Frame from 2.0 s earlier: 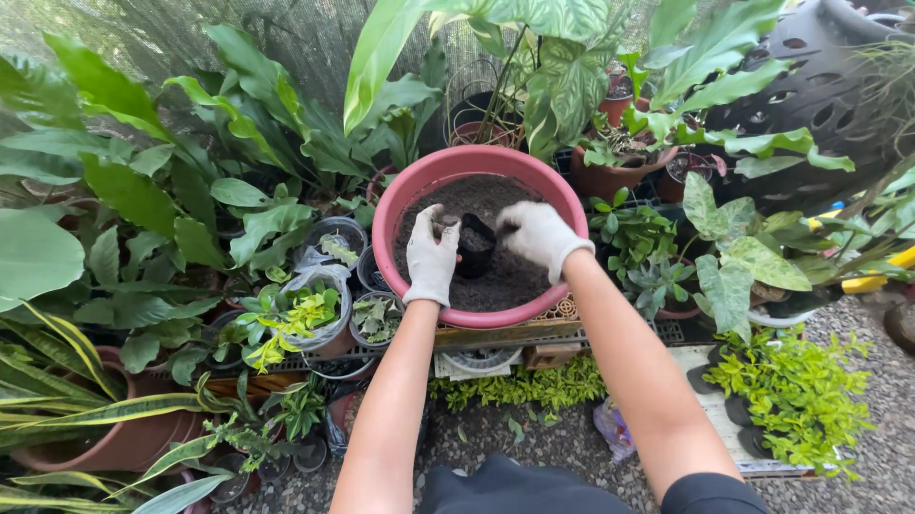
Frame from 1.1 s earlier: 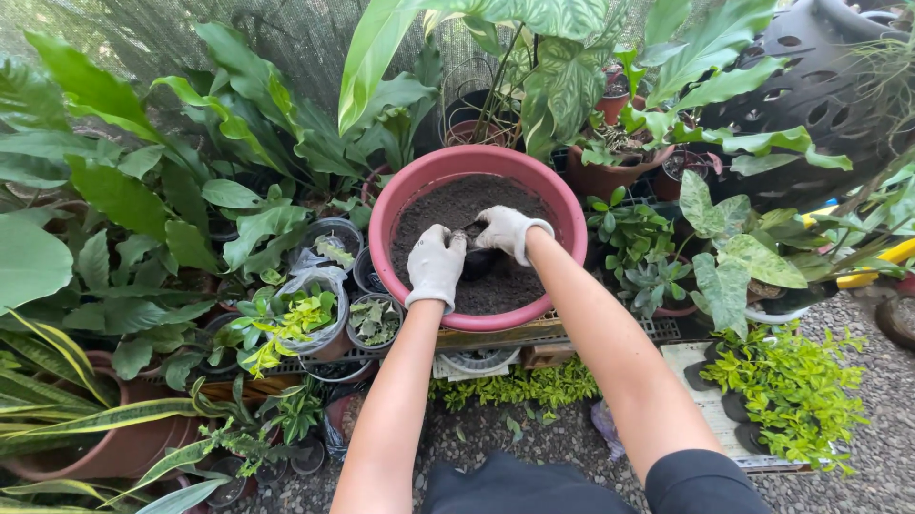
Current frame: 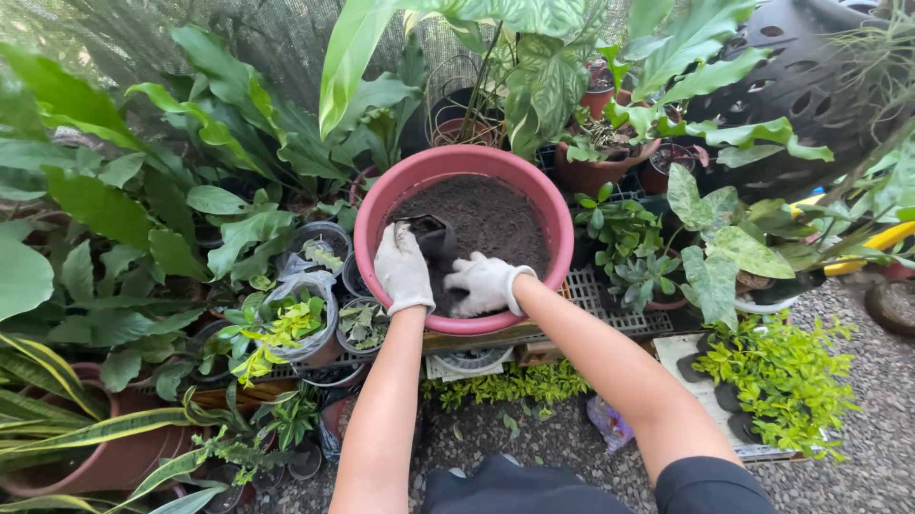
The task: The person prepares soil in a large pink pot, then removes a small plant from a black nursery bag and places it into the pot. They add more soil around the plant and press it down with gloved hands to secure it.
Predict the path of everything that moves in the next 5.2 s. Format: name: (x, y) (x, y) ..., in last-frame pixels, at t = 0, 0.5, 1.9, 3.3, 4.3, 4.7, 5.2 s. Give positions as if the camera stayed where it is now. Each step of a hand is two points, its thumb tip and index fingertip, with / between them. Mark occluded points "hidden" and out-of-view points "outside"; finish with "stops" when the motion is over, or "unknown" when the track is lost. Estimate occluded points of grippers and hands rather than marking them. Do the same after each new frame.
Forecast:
small black nursery bag: (426, 238) (471, 253) (467, 247) (458, 239) (478, 207) (462, 220) (470, 224)
left hand: (400, 224)/(398, 222) (451, 231)/(453, 235) (437, 219)/(440, 217) (418, 225)/(439, 219) (406, 223)/(441, 219) (419, 229)/(461, 218) (427, 221)/(472, 211)
right hand: (461, 317)/(449, 289) (506, 271)/(493, 252) (478, 215)/(472, 213) (457, 269)/(474, 212) (459, 229)/(481, 180) (442, 259)/(475, 197) (455, 258)/(481, 201)

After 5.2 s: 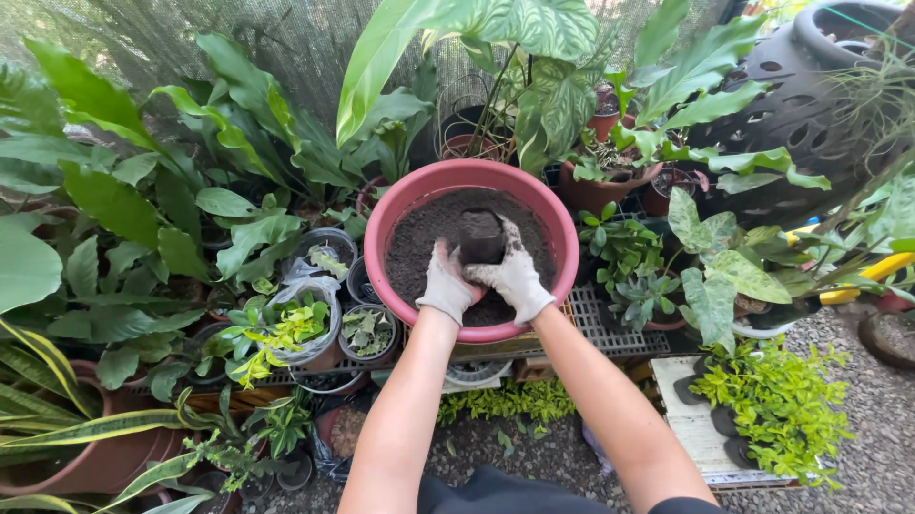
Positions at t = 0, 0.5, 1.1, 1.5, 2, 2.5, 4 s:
small black nursery bag: (482, 238) (478, 246) (490, 226) (476, 237) (485, 235) (466, 259) (468, 263)
left hand: (438, 235)/(482, 227) (448, 237)/(471, 241) (455, 233)/(478, 225) (435, 241)/(465, 232) (450, 230)/(472, 225) (432, 240)/(452, 238) (440, 235)/(449, 239)
right hand: (468, 271)/(494, 216) (466, 279)/(483, 225) (463, 250)/(506, 211) (459, 265)/(490, 210) (473, 262)/(496, 213) (473, 294)/(478, 236) (495, 255)/(469, 249)

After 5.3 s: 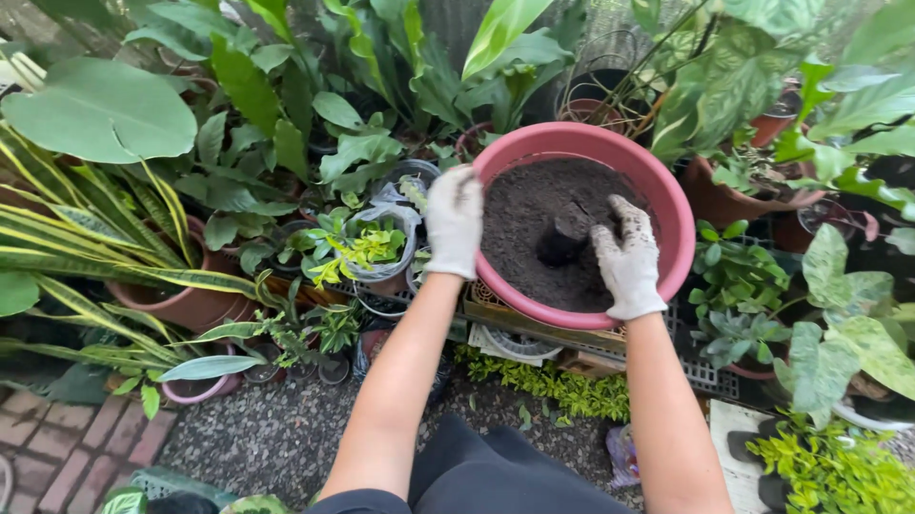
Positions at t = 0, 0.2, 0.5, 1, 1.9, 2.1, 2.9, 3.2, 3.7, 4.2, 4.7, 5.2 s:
small black nursery bag: (562, 238) (562, 238) (562, 238) (562, 238) (562, 238) (562, 238) (592, 221) (590, 219) (586, 224) (580, 223) (584, 233) (582, 236)
yellow-green leafy plant cutting: (357, 251) (357, 251) (364, 247) (506, 152) (731, 194) (713, 164) (677, 125) (644, 141) (627, 160) (609, 161) (613, 175) (611, 175)
left hand: (474, 183)/(473, 172) (364, 244)/(343, 227) (346, 260)/(338, 258) (447, 161)/(447, 145) (601, 220)/(600, 173) (598, 242)/(610, 197) (596, 242)/(582, 207) (596, 244)/(576, 178) (589, 239)/(575, 186) (578, 236)/(564, 190) (562, 221)/(569, 195) (569, 222)/(574, 202)
right hand: (598, 232)/(613, 199) (605, 231)/(612, 209) (606, 233)/(610, 213) (617, 225)/(640, 194) (696, 228)/(705, 209) (679, 196)/(684, 179) (624, 177)/(640, 162) (619, 190)/(639, 172) (595, 201)/(602, 183) (596, 204)/(604, 178) (608, 237)/(615, 192) (598, 228)/(598, 203)

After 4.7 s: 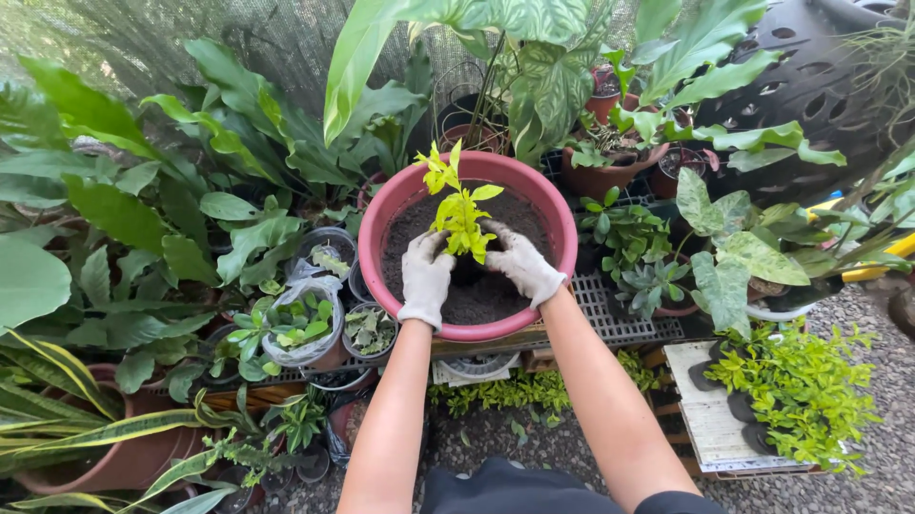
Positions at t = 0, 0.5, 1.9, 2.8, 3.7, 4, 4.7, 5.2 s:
small black nursery bag: (467, 263) (470, 264) (475, 274) (475, 277) (474, 279) (474, 282) stops
yellow-green leafy plant cutting: (460, 211) (459, 212) (457, 223) (458, 228) (452, 230) (454, 223) (459, 249) (462, 239)
left hand: (447, 258)/(445, 234) (454, 257)/(452, 238) (442, 249)/(433, 247) (454, 259)/(458, 242) (450, 257)/(453, 241) (461, 265)/(456, 245) (452, 275)/(457, 264) (432, 256)/(436, 245)
right hand: (488, 259)/(480, 219) (478, 254)/(470, 232) (493, 256)/(479, 244) (471, 258)/(462, 252) (468, 287)/(462, 249) (474, 276)/(468, 251) (475, 276)/(473, 266) (482, 278)/(476, 248)

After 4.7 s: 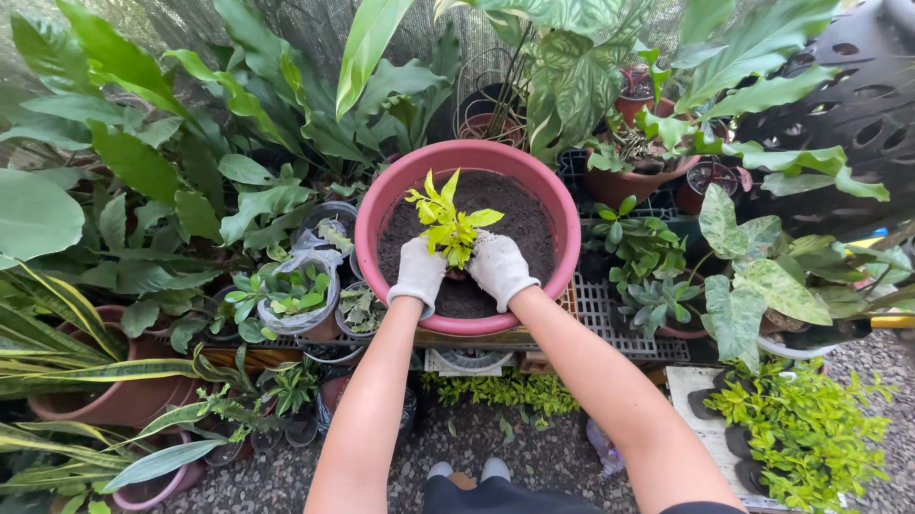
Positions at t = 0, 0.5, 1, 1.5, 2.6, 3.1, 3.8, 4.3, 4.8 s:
small black nursery bag: (457, 266) (452, 255) (462, 255) (459, 247) (459, 244) (458, 243) (456, 254) (463, 242) (462, 251)
yellow-green leafy plant cutting: (452, 223) (454, 212) (466, 203) (461, 208) (460, 201) (458, 199) (456, 206) (454, 188) (458, 205)
left hand: (441, 248)/(448, 238) (422, 225)/(429, 215) (441, 228)/(441, 219) (454, 243)/(459, 218) (451, 238)/(461, 221) (447, 223)/(454, 214) (443, 224)/(440, 217) (447, 223)/(443, 231) (455, 237)/(446, 230)
right hand: (464, 252)/(464, 242) (468, 254)/(467, 223) (477, 232)/(470, 228) (476, 236)/(470, 233) (470, 239)/(471, 230) (470, 237)/(474, 217) (487, 227)/(487, 219) (457, 261)/(478, 225) (461, 244)/(458, 226)

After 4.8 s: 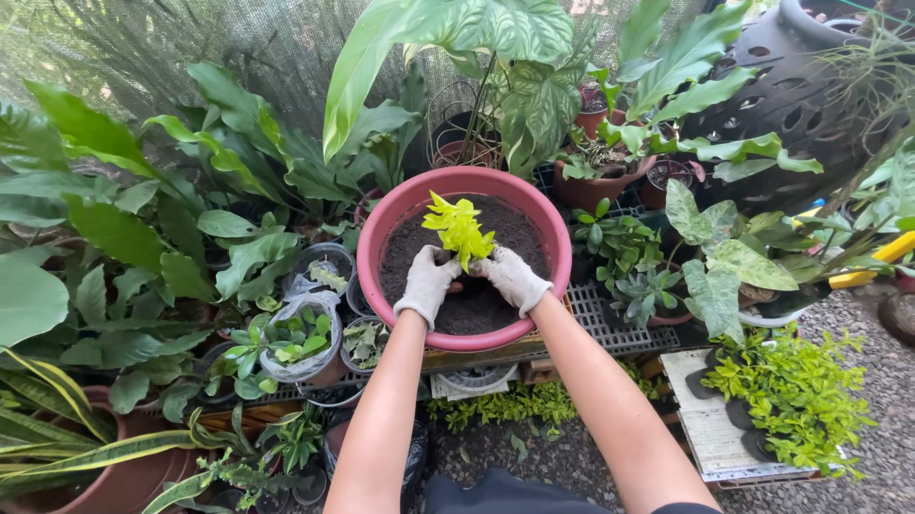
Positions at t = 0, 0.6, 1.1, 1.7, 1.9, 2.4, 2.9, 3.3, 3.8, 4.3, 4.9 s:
yellow-green leafy plant cutting: (459, 230) (462, 226) (463, 224) (471, 221) (477, 217) (472, 220) (471, 221) (468, 220) (463, 238) (470, 227) (460, 232)
left hand: (460, 261)/(449, 256) (458, 256)/(463, 244) (457, 261)/(464, 251) (465, 256)/(463, 241) (464, 261)/(464, 236) (464, 254)/(465, 245) (453, 250)/(455, 245) (453, 249)/(459, 246) stops
right hand: (469, 266)/(462, 250) (469, 260)/(461, 243) (471, 262)/(463, 251) (483, 252)/(470, 237) (474, 247)/(467, 235) (481, 252)/(483, 233) (487, 252)/(484, 245) (486, 248)/(479, 242) (478, 260)/(474, 252) (484, 256)/(483, 250) (477, 251)/(472, 246)

